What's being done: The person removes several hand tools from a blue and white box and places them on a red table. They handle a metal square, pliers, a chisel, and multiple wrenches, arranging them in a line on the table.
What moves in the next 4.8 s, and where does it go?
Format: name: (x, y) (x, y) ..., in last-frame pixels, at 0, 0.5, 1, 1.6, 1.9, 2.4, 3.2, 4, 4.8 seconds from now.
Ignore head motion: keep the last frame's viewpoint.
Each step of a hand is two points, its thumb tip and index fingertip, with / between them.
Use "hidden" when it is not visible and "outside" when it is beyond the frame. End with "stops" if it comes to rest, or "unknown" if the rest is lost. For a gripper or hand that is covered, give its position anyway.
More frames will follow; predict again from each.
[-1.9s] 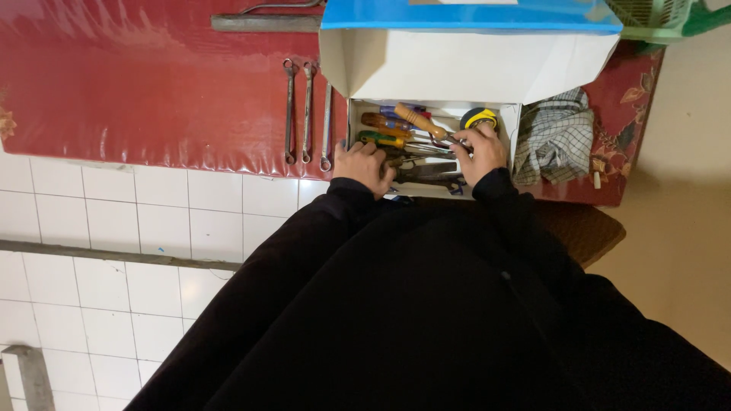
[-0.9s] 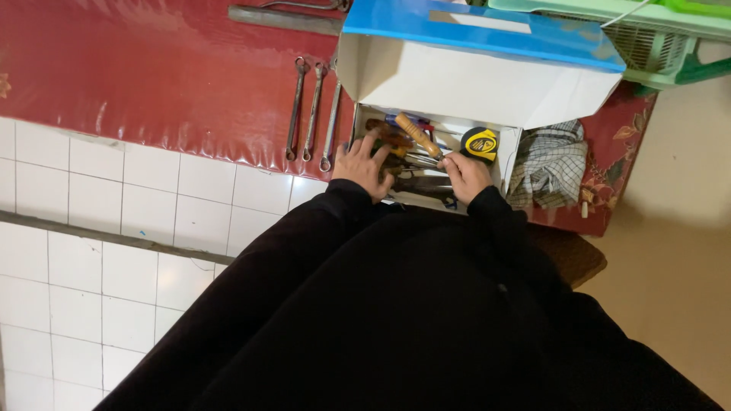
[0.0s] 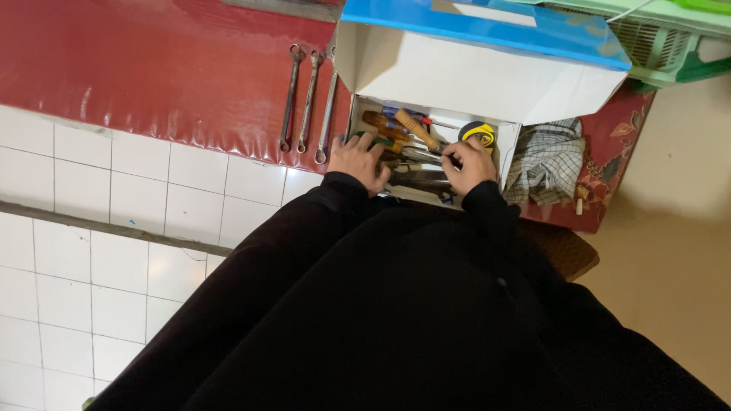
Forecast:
chisel with orange wooden handle: (437, 146) (438, 146) (438, 144) (437, 145) (437, 144) (438, 159) (434, 164) (430, 168) (436, 146)
left hand: (384, 168)/(377, 150) (385, 167)/(377, 148) (384, 166)/(374, 162) (386, 166)/(373, 162) (386, 165)/(374, 160) (386, 166)/(375, 158) (388, 164)/(376, 158) (393, 162)/(393, 110) (396, 157)/(379, 146)
right hand: (443, 159)/(448, 154) (433, 167)/(436, 162) (447, 149)/(446, 162) (431, 171)/(433, 169) (441, 161)/(443, 151) (441, 166)/(442, 147) (438, 172)/(436, 156) (436, 176)/(426, 157) (493, 147)/(491, 143)

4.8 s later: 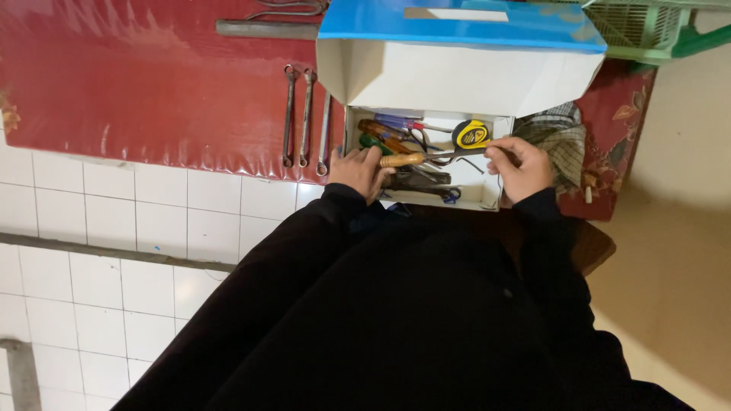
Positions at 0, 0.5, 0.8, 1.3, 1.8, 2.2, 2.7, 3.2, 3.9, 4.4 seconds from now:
flat file with pale wooden handle: (407, 179) (407, 179) (407, 179) (407, 179) (411, 186) (412, 172) (368, 210) (270, 258) (257, 266) (350, 206)
left hand: (394, 170)/(376, 161) (383, 168)/(379, 147) (381, 172)/(373, 167) (389, 181)/(381, 171) (379, 176)/(377, 175) (394, 165)/(381, 165) (327, 204)/(339, 218) (256, 260)/(264, 249) (253, 279)/(262, 264) (339, 230)/(342, 214)
right hand: (491, 151)/(488, 148) (499, 147)/(497, 142) (498, 143)/(497, 138) (439, 181)/(446, 161) (441, 192)/(445, 170) (449, 179)/(449, 165) (427, 177)/(421, 176) (342, 223)/(338, 222) (301, 230)/(302, 229) (442, 175)/(442, 167)

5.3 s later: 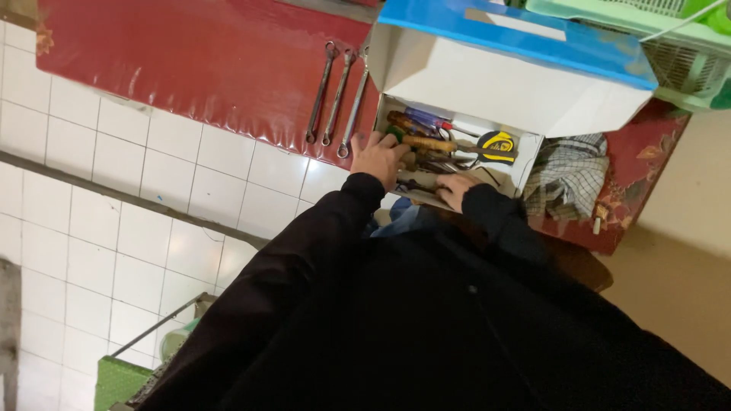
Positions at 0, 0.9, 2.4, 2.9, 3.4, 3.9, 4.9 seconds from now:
flat file with pale wooden handle: (434, 182) (388, 188) hidden hidden hidden hidden hidden
large open-end wrench: hidden (334, 194) (184, 200) (168, 177) (171, 118) (218, 105) (245, 104)
left hand: (404, 165)/(405, 153) (277, 164)/(296, 165) (151, 230)/(152, 212) (122, 191)/(101, 176) (150, 111)/(151, 104) (209, 92)/(222, 88) (250, 103)/(259, 100)
right hand: (437, 195)/(438, 186) (362, 213)/(361, 197) (231, 170)/(225, 167) (221, 170)/(210, 158) (213, 138)/(206, 129) (228, 137)/(229, 140) (225, 121)/(241, 123)

